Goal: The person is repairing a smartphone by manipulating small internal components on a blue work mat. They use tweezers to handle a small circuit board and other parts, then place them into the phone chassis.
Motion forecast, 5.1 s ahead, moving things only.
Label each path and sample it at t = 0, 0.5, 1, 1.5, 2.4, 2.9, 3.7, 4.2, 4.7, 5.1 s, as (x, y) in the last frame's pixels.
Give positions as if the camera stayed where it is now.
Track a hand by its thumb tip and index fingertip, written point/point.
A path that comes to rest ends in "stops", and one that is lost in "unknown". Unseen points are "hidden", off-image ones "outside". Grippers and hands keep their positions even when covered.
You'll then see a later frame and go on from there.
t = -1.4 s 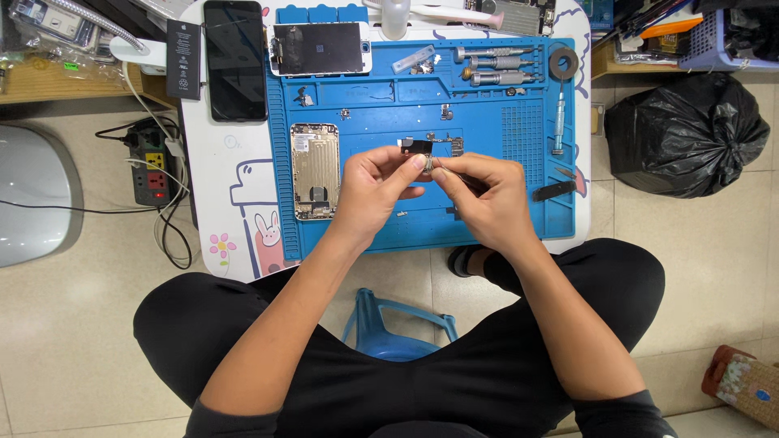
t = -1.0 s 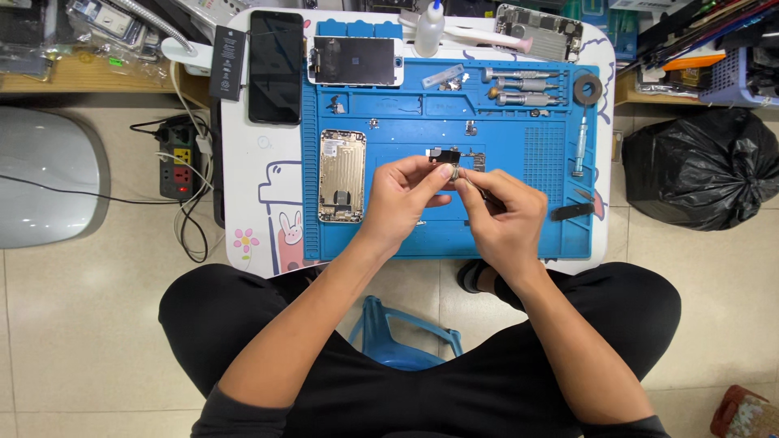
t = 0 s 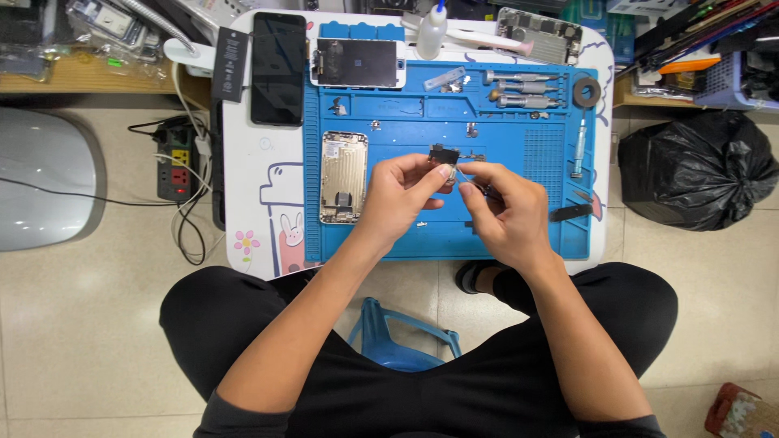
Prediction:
small black phone speaker module: (444, 157) (450, 164) (451, 157) (442, 170) (448, 176) (442, 171) (448, 170) (447, 175) (449, 176) (446, 169)
metal tweezers: (487, 190) (492, 192) (492, 186) (498, 190) (513, 193) (511, 196) (509, 193) (515, 187) (531, 185) (518, 190)
left hand: (450, 170)/(452, 166) (451, 180)/(455, 177) (456, 173)/(459, 164) (461, 178)/(462, 163) (463, 178)/(468, 171) (467, 182)/(467, 177) (471, 180)/(473, 177) (469, 183)/(474, 185) (471, 184)/(474, 181) (470, 170)/(471, 167)
right hand: (468, 181)/(459, 169) (470, 189)/(470, 168) (471, 178)/(461, 173) (476, 179)/(471, 180) (482, 174)/(470, 179) (478, 180)/(464, 183) (490, 174)/(472, 178) (493, 176)/(491, 175) (508, 172)/(505, 173) (496, 176)/(490, 168)

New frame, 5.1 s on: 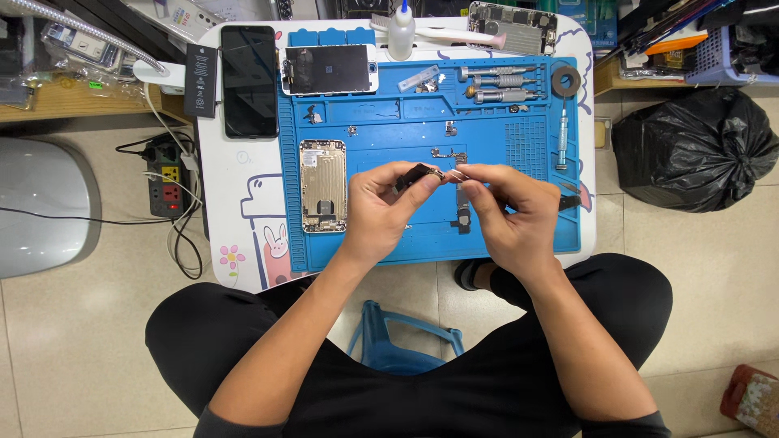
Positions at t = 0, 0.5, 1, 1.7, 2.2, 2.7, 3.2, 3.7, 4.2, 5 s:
small black phone speaker module: (416, 175) (414, 174) (415, 174) (423, 181) (432, 178) (475, 175) (424, 210) (426, 209) (433, 200) (427, 192)
metal tweezers: (489, 192) (487, 196) (487, 197) (490, 197) (489, 193) (522, 193) (470, 219) (487, 214) (501, 203) (471, 203)
left hand: (441, 175)/(442, 172) (435, 176)/(435, 172) (436, 178)/(436, 174) (441, 184)/(444, 175) (439, 185)/(446, 173) (396, 199)/(416, 176) (437, 211)/(448, 205) (445, 210)/(452, 207) (448, 202)/(454, 195) (434, 185)/(441, 188)
right hand: (466, 179)/(460, 171) (452, 181)/(444, 177) (452, 183)/(444, 179) (457, 178)/(447, 175) (455, 181)/(453, 182) (488, 180)/(490, 182) (458, 207)/(447, 208) (450, 203)/(454, 211) (481, 199)/(463, 172) (468, 195)/(465, 193)

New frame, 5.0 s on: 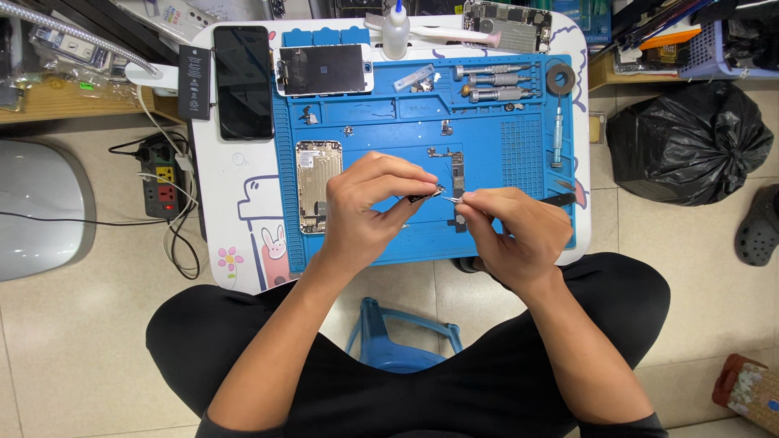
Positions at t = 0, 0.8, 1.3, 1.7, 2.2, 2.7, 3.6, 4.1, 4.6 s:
metal tweezers: (467, 204) (471, 209) (475, 212) (470, 213) (475, 213) (474, 213) (478, 215) (487, 211) (488, 211)
left hand: (431, 188)/(437, 191) (433, 188)/(440, 191) (436, 195)/(441, 197) (430, 201)/(441, 202) (435, 203)/(442, 201) (433, 207)/(441, 205) (438, 214)/(447, 206) (438, 208)/(444, 199) (438, 211)/(435, 181)
right hand: (464, 197)/(461, 195) (461, 197)/(460, 199) (458, 196)/(455, 203) (454, 198)/(448, 202) (459, 200)/(451, 202) (455, 204)/(449, 207) (450, 212)/(450, 218) (456, 205)/(454, 210) (455, 205)/(455, 211)

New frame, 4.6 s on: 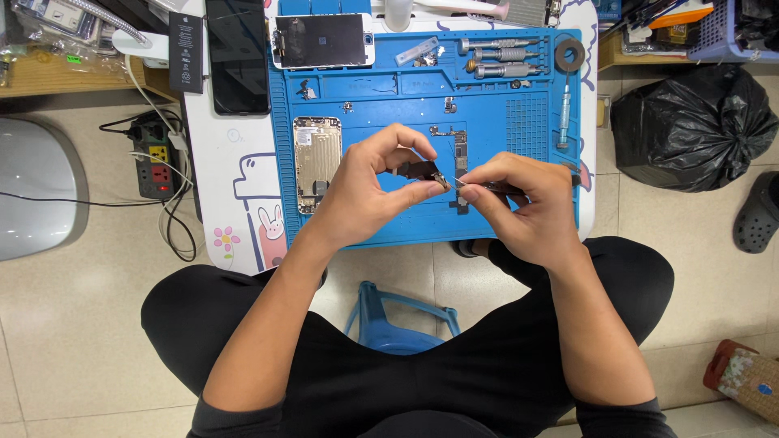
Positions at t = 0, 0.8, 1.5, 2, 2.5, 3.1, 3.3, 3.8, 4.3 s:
small black phone speaker module: (421, 172) (423, 180) (419, 175) (422, 169) (426, 188) (425, 149) (343, 83) (304, 87) (308, 88)
metal tweezers: (494, 189) (484, 193) (481, 197) (503, 186) (489, 181) (488, 161) (498, 154) (506, 159) (513, 160)
left hand: (442, 188)/(439, 156) (440, 195)/(418, 165) (440, 186)/(412, 163) (443, 182)/(422, 151) (451, 199)/(448, 168) (403, 141)/(411, 145) (317, 77)/(319, 85) (288, 83)/(282, 99) (303, 82)/(271, 85)
right hand: (460, 182)/(460, 188) (452, 193)/(448, 194) (451, 185)/(443, 182) (473, 170)/(457, 158) (452, 180)/(453, 182) (459, 145)/(450, 148) (469, 147)/(459, 139) (475, 149)/(465, 149) (482, 145)/(470, 144)

